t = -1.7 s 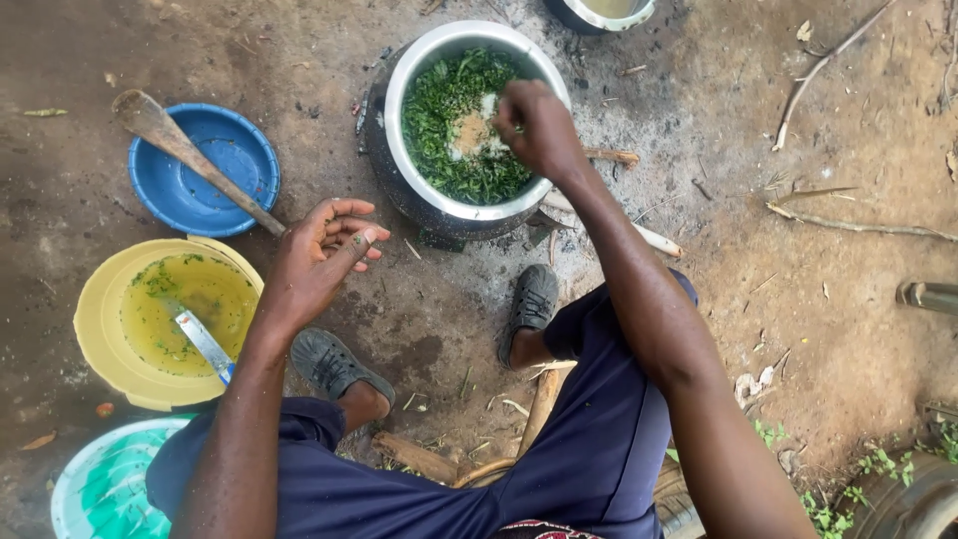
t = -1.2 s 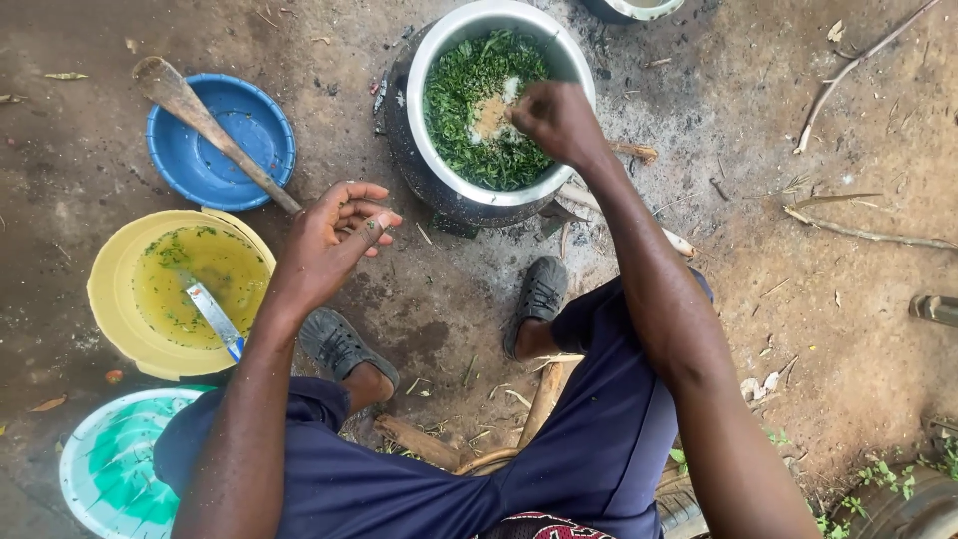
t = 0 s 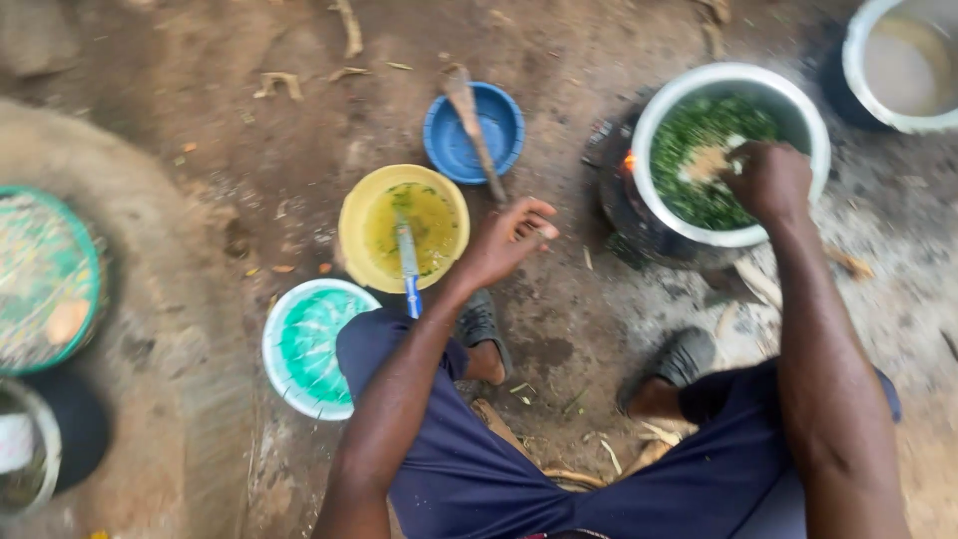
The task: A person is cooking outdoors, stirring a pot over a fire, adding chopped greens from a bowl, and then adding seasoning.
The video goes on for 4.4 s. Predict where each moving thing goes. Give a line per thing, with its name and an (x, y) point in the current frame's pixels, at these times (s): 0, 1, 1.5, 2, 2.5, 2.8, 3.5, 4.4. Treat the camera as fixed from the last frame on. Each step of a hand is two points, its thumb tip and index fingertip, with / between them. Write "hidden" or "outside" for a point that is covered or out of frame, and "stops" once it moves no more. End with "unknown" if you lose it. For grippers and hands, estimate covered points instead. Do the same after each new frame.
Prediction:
small white container with grey-blue lid: hidden (362, 501) (362, 501) (405, 444) (363, 463) (354, 464) (352, 490) (352, 490)
left hand: (553, 232)/(554, 217) (598, 486)/(606, 463) (379, 480)/(388, 467) (422, 445)/(382, 452) (376, 470)/(341, 475) (355, 469)/(335, 464) (366, 400)/(362, 387) (523, 285)/(530, 281)

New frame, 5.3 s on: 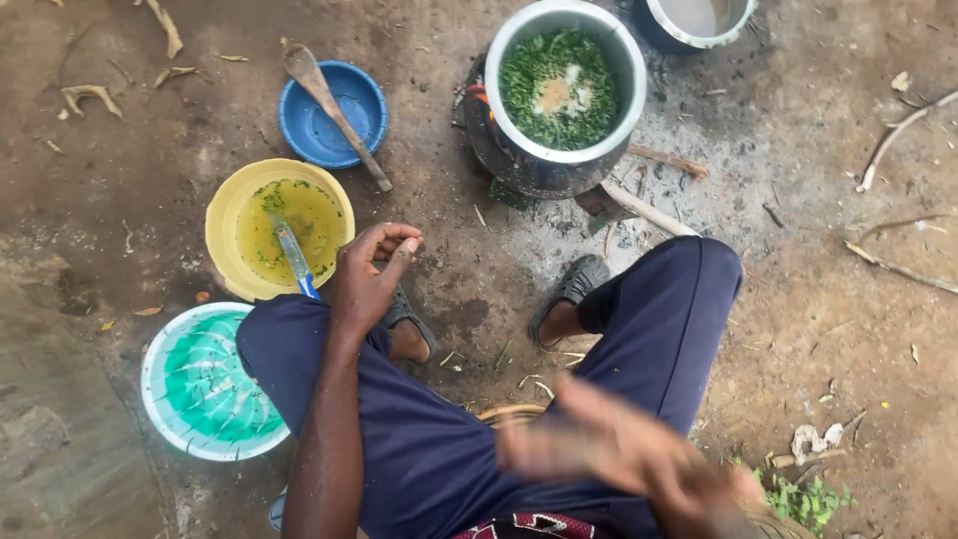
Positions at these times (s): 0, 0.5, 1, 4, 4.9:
left hand: (415, 244)/(421, 241) (422, 244)/(427, 240) (423, 246)/(429, 242) (425, 491)/(440, 476) (420, 434)/(429, 419)
right hand: (671, 460)/(569, 399) (670, 388)/(544, 320) outside outside (545, 418)/(541, 433)

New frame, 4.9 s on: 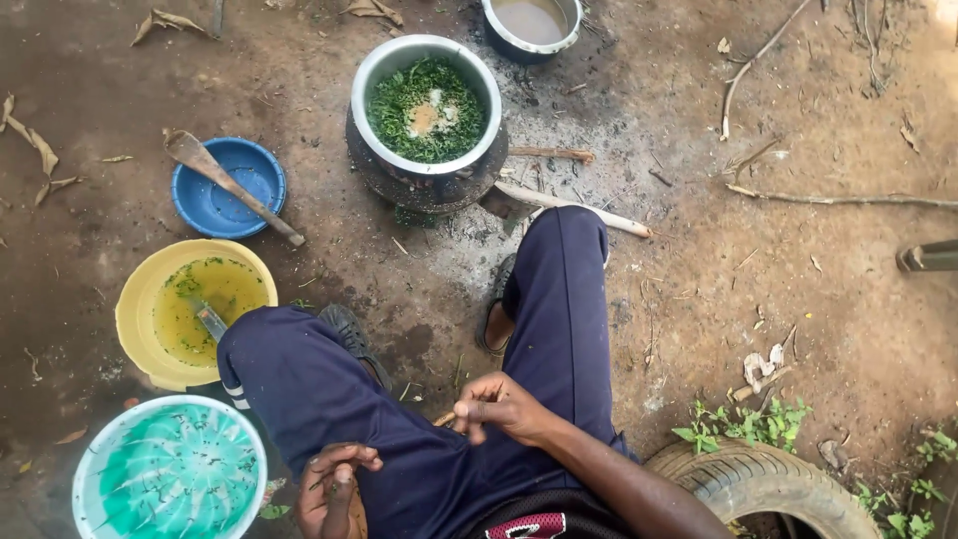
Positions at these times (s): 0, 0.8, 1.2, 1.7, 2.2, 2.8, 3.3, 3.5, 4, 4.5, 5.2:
metal pot with blackened outside: (531, 22) (531, 22) (531, 22) (531, 22) (531, 22) (531, 22) (531, 22) (531, 22) (531, 22) (531, 22) (539, 2)
left hand: (344, 467)/(353, 450) (381, 231)/(385, 235) (461, 285)/(466, 289) (546, 164)/(552, 164) outside (529, 47)/(536, 49) (528, 19)/(529, 27) (531, 17)/(526, 31) (541, 26)/(556, 24) (521, 59)/(527, 62) (505, 32)/(500, 30)
right hand: (455, 411)/(457, 427) (381, 213)/(399, 223) (500, 177)/(493, 189) (487, 22)/(476, 41) (584, 2)/(583, 14) (535, 25)/(534, 31) outside/(529, 4) (547, 1)/(542, 12) (542, 10)/(535, 6) outside/(548, 10) outside

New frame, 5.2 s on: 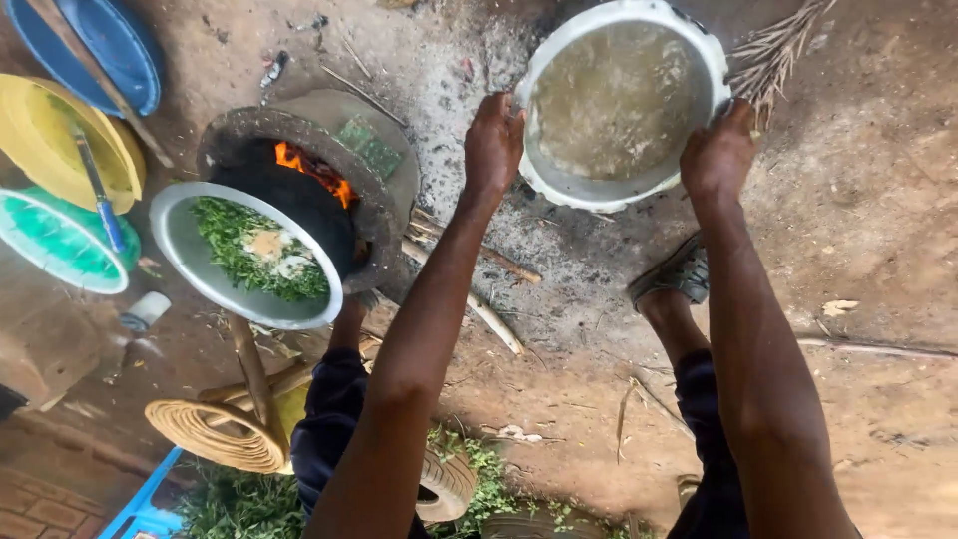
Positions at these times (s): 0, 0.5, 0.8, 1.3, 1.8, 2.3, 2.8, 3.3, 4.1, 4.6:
metal pot with blackened outside: (620, 105) (714, 266) (855, 464) outside (885, 301) outside (785, 306) (549, 90) (618, 306) (575, 481)
left hand: (521, 113)/(514, 105) (619, 263)/(604, 252) (726, 394)/(707, 384) (341, 23)/(357, 9) (689, 350)/(691, 336) (475, 154)/(460, 109) (707, 410)/(693, 395) (532, 184)/(521, 190) (485, 265)/(522, 290) (437, 423)/(470, 422)
right hand: (716, 136)/(728, 107) (817, 282)/(844, 271) outside outside outside outside (901, 190)/(940, 177) (846, 483)/(819, 465) outside/(686, 526) (699, 486)/(681, 476)

